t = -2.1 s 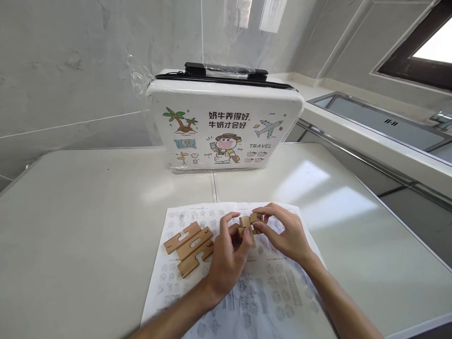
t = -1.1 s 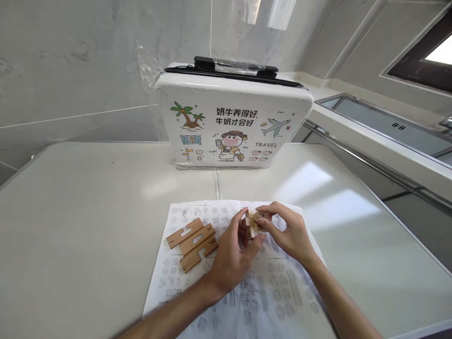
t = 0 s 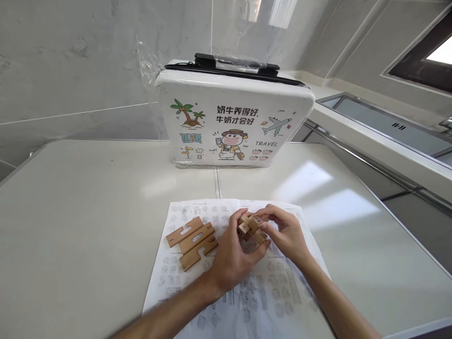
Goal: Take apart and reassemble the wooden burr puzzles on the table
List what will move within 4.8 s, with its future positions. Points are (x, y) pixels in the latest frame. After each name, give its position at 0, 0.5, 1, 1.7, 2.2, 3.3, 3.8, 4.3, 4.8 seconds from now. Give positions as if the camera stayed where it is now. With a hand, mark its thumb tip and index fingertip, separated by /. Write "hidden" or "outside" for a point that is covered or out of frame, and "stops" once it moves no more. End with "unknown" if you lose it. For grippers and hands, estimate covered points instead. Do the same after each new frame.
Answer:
flat wooden piece with side notch: (184, 231) (184, 231) (184, 231) (184, 231) (184, 231) (184, 231) (187, 229) (190, 227) (222, 212)
flat wooden piece with oval slot: (196, 237) (196, 237) (196, 237) (196, 237) (196, 237) (196, 237) (203, 236) (196, 233) (229, 221)
flat wooden piece with side notch: (198, 252) (198, 252) (198, 252) (198, 252) (198, 252) (198, 252) (206, 249) (198, 245) (231, 232)
small notched wooden block with black markings: (253, 226) (249, 220) (257, 231) (277, 194) (283, 194) stops
small notched wooden block: (246, 227) (239, 223) (251, 237) (277, 195) (283, 195) stops
small notched wooden block: (258, 235) (253, 229) (261, 238) (277, 195) (283, 195) stops
left hand: (271, 241)/(251, 210) (265, 234)/(246, 207) (273, 252)/(254, 209) (260, 234)/(251, 210) (259, 235)/(252, 214) (261, 235)/(260, 224) (213, 252)/(214, 232) (190, 253)/(182, 222) (221, 236)/(216, 207)
right hand: (257, 219)/(254, 219) (255, 218)/(249, 212) (255, 220)/(263, 237) (277, 199)/(281, 200) (286, 197)/(289, 201) (261, 201)/(262, 211) (261, 202)/(261, 211) (262, 202)/(260, 210) (245, 216)/(247, 224)

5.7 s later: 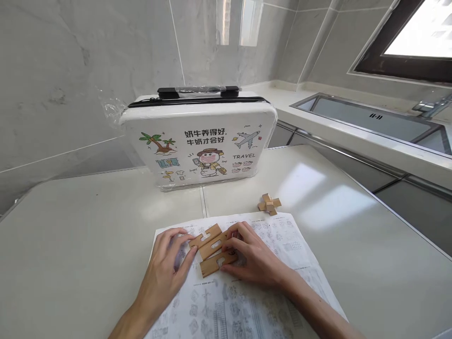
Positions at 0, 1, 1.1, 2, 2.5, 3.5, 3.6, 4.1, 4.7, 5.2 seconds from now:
flat wooden piece with oval slot: (213, 246) (209, 255) (211, 252) (199, 241) (200, 244) (204, 246) (204, 246) (205, 248) (201, 251) (202, 251)
flat wooden piece with side notch: (217, 263) (230, 241) (231, 238) (228, 245) (223, 244) (216, 249) (216, 249) (215, 250) (214, 254) (214, 256)
left hand: (193, 249)/(195, 240) (205, 263)/(207, 255) (207, 263)/(207, 250) (189, 252)/(194, 254) (194, 259)/(196, 264) (199, 264)/(203, 262) (199, 265)/(203, 264) (202, 267)/(202, 269) (199, 265)/(205, 238) (201, 269)/(207, 242)
right hand: (225, 266)/(224, 254) (233, 241)/(238, 247) (234, 239)/(239, 245) (232, 241)/(241, 252) (228, 238)/(230, 253) (222, 246)/(221, 263) (223, 246)/(223, 265) (223, 248)/(225, 269) (217, 259)/(226, 275) (217, 258)/(227, 274)

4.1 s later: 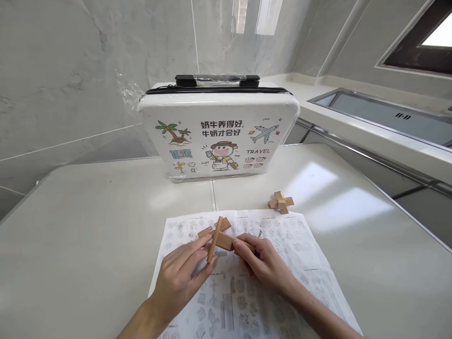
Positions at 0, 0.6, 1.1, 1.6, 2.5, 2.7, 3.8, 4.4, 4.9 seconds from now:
flat wooden piece with side notch: (214, 230) (214, 230) (214, 230) (214, 230) (214, 230) (214, 230) (213, 238) (212, 247) (215, 249)
flat wooden piece with oval slot: (215, 239) (211, 241) (212, 241) (224, 240) (222, 244) (222, 242) (241, 216) (231, 234) (231, 233)
flat wooden piece with side notch: (225, 242) (223, 246) (224, 247) (227, 244) (225, 251) (227, 247) (244, 220) (227, 235) (227, 235)
left hand: (211, 257)/(211, 259) (209, 255)/(217, 229) (211, 259)/(219, 233) (214, 258)/(225, 237) (213, 259)/(225, 243) (212, 259)/(221, 241) (200, 236)/(201, 237) (200, 242)/(205, 245) (201, 244)/(207, 248)
right hand: (233, 240)/(235, 261) (228, 251)/(235, 267) (227, 250)/(236, 266) (227, 251)/(232, 267) (222, 259)/(229, 273) (225, 254)/(230, 270) (248, 223)/(241, 235) (230, 246)/(230, 260) (230, 246)/(227, 261)

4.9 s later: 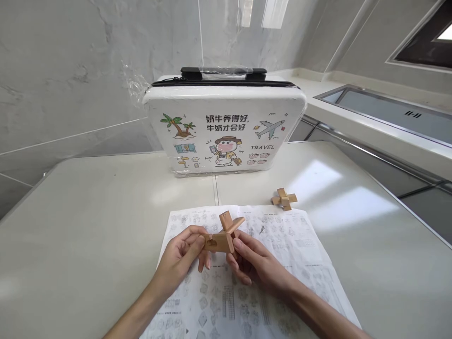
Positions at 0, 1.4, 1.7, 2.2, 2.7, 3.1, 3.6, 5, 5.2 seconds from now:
flat wooden piece with side notch: (218, 242) (226, 246) (234, 255) (235, 239) (259, 207) (264, 203) (272, 201) stops
flat wooden piece with oval slot: (234, 227) (218, 246) (218, 261) (224, 244) (253, 206) (259, 204) (266, 202) stops
flat wooden piece with side notch: (230, 228) (223, 250) (225, 256) (227, 244) (253, 207) (260, 205) (269, 199) stops
left hand: (204, 236)/(209, 240) (212, 240)/(210, 243) (219, 249)/(221, 253) (217, 245)/(223, 240) (216, 243)/(221, 237) (216, 244)/(222, 240) (215, 245)/(221, 243) (218, 244)/(223, 246) (218, 245)/(224, 247)
right hand: (233, 239)/(229, 253) (229, 274)/(229, 286) (230, 283)/(230, 298) (232, 265)/(231, 281) (251, 218)/(246, 225) (258, 210)/(254, 218) (271, 202)/(266, 210) (242, 224)/(245, 233) (242, 223)/(246, 232)

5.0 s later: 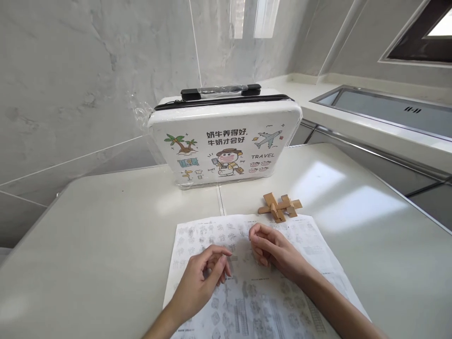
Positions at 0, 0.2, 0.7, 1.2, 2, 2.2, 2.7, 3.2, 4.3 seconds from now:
small notched wooden block: (290, 206) (290, 206) (290, 206) (290, 206) (290, 206) (290, 206) (290, 206) (291, 205) (298, 201)
right hand: (250, 235)/(253, 244) (250, 234)/(254, 242) (251, 234)/(255, 242) (256, 238)/(257, 243) (253, 241)/(256, 247) (252, 241)/(255, 247) (254, 237)/(258, 247) (299, 206)/(302, 232) (301, 202)/(295, 210)

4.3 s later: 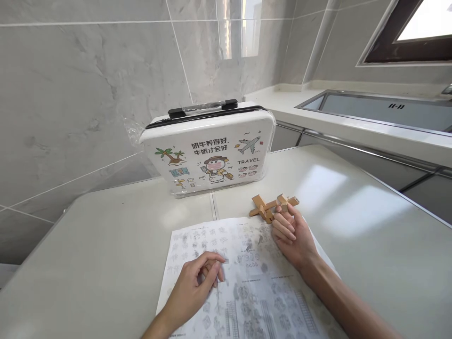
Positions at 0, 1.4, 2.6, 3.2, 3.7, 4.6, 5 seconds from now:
small notched wooden block with black markings: (285, 203) (225, 275) (224, 258) (228, 248) (227, 260) (232, 242) (233, 242)
small notched wooden block: (287, 203) (224, 285) (215, 262) (215, 256) (213, 260) (193, 241) (201, 252)
small notched wooden block: (285, 205) (222, 297) (218, 266) (212, 261) (211, 259) (210, 256) (210, 256)
left hand: (221, 261)/(227, 264) (230, 333)/(234, 272) (224, 275)/(217, 249) (217, 266)/(214, 249) (211, 265)/(216, 260) (191, 249)/(185, 258) (200, 264)/(193, 274)
right hand: (285, 203)/(281, 212) (226, 303)/(232, 298) (235, 266)/(233, 263) (236, 259)/(234, 256) (232, 274)/(235, 276) (242, 257)/(245, 259) (245, 257)/(247, 258)

